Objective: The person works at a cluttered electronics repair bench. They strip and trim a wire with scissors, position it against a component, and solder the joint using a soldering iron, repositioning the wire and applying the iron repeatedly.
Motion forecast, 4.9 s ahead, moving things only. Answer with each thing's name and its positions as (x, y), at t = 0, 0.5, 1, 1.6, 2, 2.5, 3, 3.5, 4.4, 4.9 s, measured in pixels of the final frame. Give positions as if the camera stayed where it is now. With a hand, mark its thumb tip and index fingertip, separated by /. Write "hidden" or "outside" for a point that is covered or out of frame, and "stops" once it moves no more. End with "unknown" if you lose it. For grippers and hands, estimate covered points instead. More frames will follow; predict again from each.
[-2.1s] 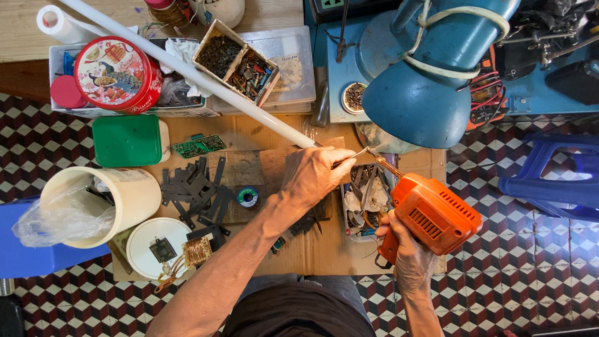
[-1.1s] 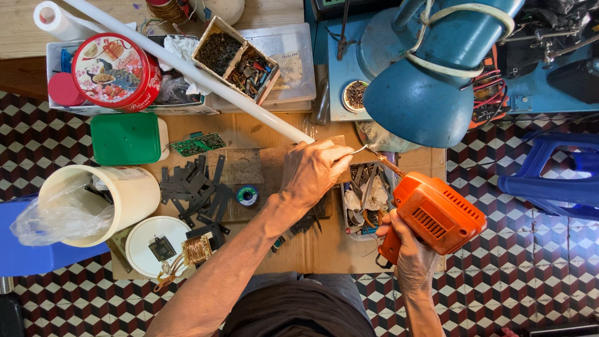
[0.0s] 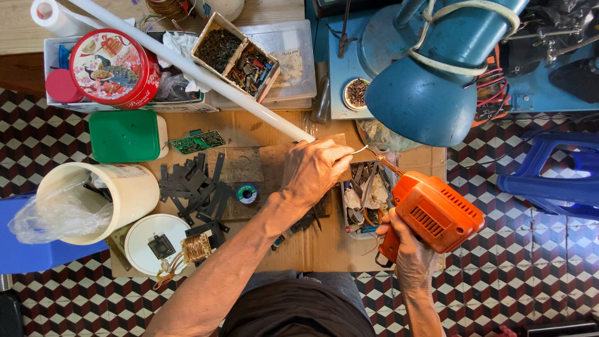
orange soldering gun: (431, 212) (431, 212) (433, 212) (416, 211) (408, 213) (408, 221) (403, 233) (404, 245) (382, 265) (363, 257)
steel scissor-like forceps: (344, 157) (344, 158) (344, 157) (329, 161) (327, 165) (322, 170) (323, 171) (318, 175) (276, 165) (276, 165)
left hand: (350, 157)/(350, 152) (351, 157)/(350, 152) (350, 157)/(350, 151) (335, 167)/(333, 157) (333, 172)/(331, 160) (325, 176)/(326, 165) (318, 176)/(322, 161) (321, 185)/(319, 166) (375, 282)/(367, 239) (371, 257)/(321, 233)
right hand: (394, 217)/(398, 208) (395, 216)/(397, 207) (397, 213)/(395, 207) (430, 208)/(404, 199) (426, 205)/(398, 192) (424, 214)/(402, 203) (419, 230)/(398, 216) (422, 241)/(397, 237) (403, 264)/(373, 253) (393, 279)/(358, 288)

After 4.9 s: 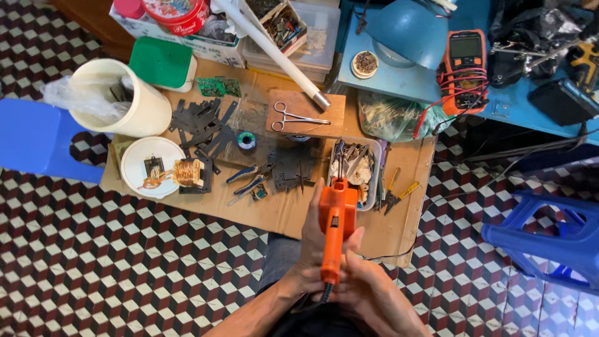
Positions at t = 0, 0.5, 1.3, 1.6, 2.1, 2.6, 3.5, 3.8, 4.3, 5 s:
orange soldering gun: (336, 218) (295, 223) (363, 175) (376, 157) (343, 183) (312, 184) (304, 183) (297, 184) (282, 188) (278, 191)
thin metal file: hidden hidden (406, 178) (419, 116) (370, 117) (328, 140) (315, 128) (322, 139) (324, 150) (319, 154)
left hand: (343, 223)/(306, 188) (318, 233)/(271, 201) (379, 194)/(340, 149) (388, 170)/(354, 135) (365, 193)/(323, 164) (333, 194)/(290, 172) (322, 195)/(283, 169) (311, 195)/(287, 165) (277, 180)/(281, 167) (276, 202)/(277, 164)
right hand: (357, 239)/(324, 247) (288, 173)/(300, 164) (407, 186)/(397, 181) (421, 122)/(414, 118) (380, 129)/(373, 114) (343, 151)/(334, 138) (326, 135)/(318, 124) (338, 151)/(331, 140) (336, 166)/(330, 152) (332, 173)/(324, 153)

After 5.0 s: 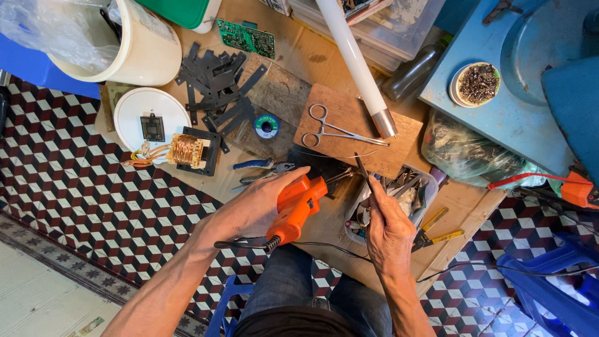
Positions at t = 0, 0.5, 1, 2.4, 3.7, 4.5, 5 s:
orange soldering gun: (299, 203) (298, 203) (298, 201) (294, 195) (312, 204) stops
left hand: (293, 217)/(307, 166) (293, 221)/(303, 169) (298, 229)/(304, 171) (297, 224)/(305, 183) (287, 206)/(308, 171) (288, 206)/(309, 167) (292, 207)/(309, 161)

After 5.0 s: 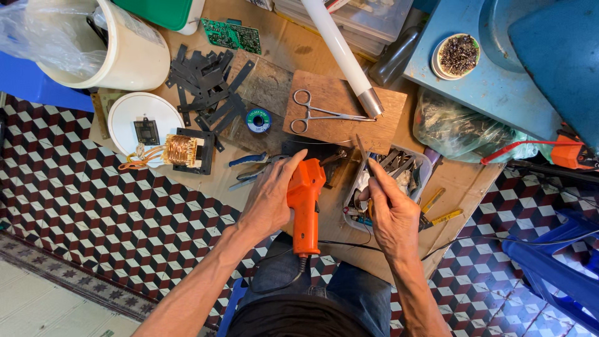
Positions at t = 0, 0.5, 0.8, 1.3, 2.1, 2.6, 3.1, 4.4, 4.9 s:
orange soldering gun: (305, 193) (303, 196) (305, 197) (375, 235) (496, 285) (486, 169) (471, 173) (474, 169) (464, 226)
thin metal file: (364, 155) (357, 168) (404, 194) hidden hidden hidden hidden hidden hidden
left hand: (289, 197)/(301, 149) (311, 216)/(308, 158) (316, 227)/(310, 165) (399, 263)/(370, 187) (359, 149)/(358, 130) (352, 150)/(352, 142) (344, 150)/(339, 145) (352, 146)/(349, 145) (357, 149)/(355, 145)
right hand: (370, 187)/(370, 164) (370, 197)/(367, 174) (399, 208)/(409, 190) (389, 274)/(347, 264) (430, 258)/(451, 243) (441, 164)/(494, 167) (432, 163)/(467, 156) (429, 158)/(465, 155) (408, 205)/(416, 198)

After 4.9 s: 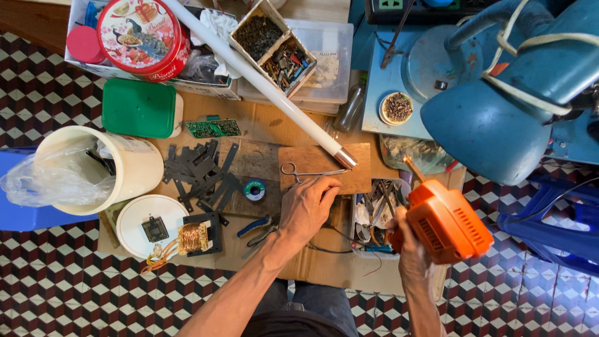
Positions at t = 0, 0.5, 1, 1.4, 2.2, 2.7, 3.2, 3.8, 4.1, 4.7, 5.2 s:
orange soldering gun: (443, 223) (398, 245) (395, 242) (394, 241) (394, 243) (394, 243) (393, 243) (400, 256) (411, 256) (411, 246) (438, 186)
short piece of solder wire: hidden (341, 188) (342, 188) (342, 187) (342, 191) (340, 189) (304, 179) (301, 176) (300, 175) (298, 172) (290, 171)
left hand: (336, 188)/(334, 185) (337, 191)/(334, 191) (337, 192)/(333, 190) (337, 193)/(333, 192) (336, 193)/(333, 192) (335, 193)/(331, 193) (303, 184)/(298, 174) (270, 171)/(260, 157) (281, 177)/(269, 159) (295, 187)/(287, 169) (286, 191)/(283, 180)
right hand: (393, 219)/(398, 211) (363, 244)/(366, 243) (361, 243)/(363, 239) (360, 242)/(363, 239) (360, 243)/(363, 239) (359, 242)/(363, 240) (359, 247)/(360, 243) (363, 255)/(363, 251) (398, 251)/(380, 243) (414, 239)/(392, 230) (408, 179)/(404, 169)

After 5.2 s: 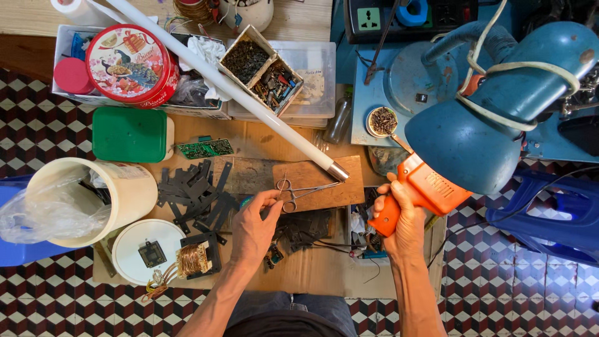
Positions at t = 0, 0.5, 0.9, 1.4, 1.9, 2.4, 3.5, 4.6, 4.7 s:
orange soldering gun: (424, 190) (415, 188) (410, 201) (412, 201) (421, 205) (417, 205) (422, 202) (423, 202) (428, 203)
left hand: (280, 205)/(276, 194) (282, 207)/(282, 200) (283, 211)/(282, 204) (285, 212)/(284, 208) (285, 213)/(284, 209) (285, 214)/(285, 210) (285, 212)/(285, 207) stops
right hand: (396, 185)/(391, 175) (380, 183)/(380, 188) (378, 198)/(385, 191) (380, 198)/(384, 186) (387, 197)/(392, 187) (384, 201)/(387, 190) (385, 194)/(389, 190) (385, 192)/(393, 185) (387, 192)/(395, 185)

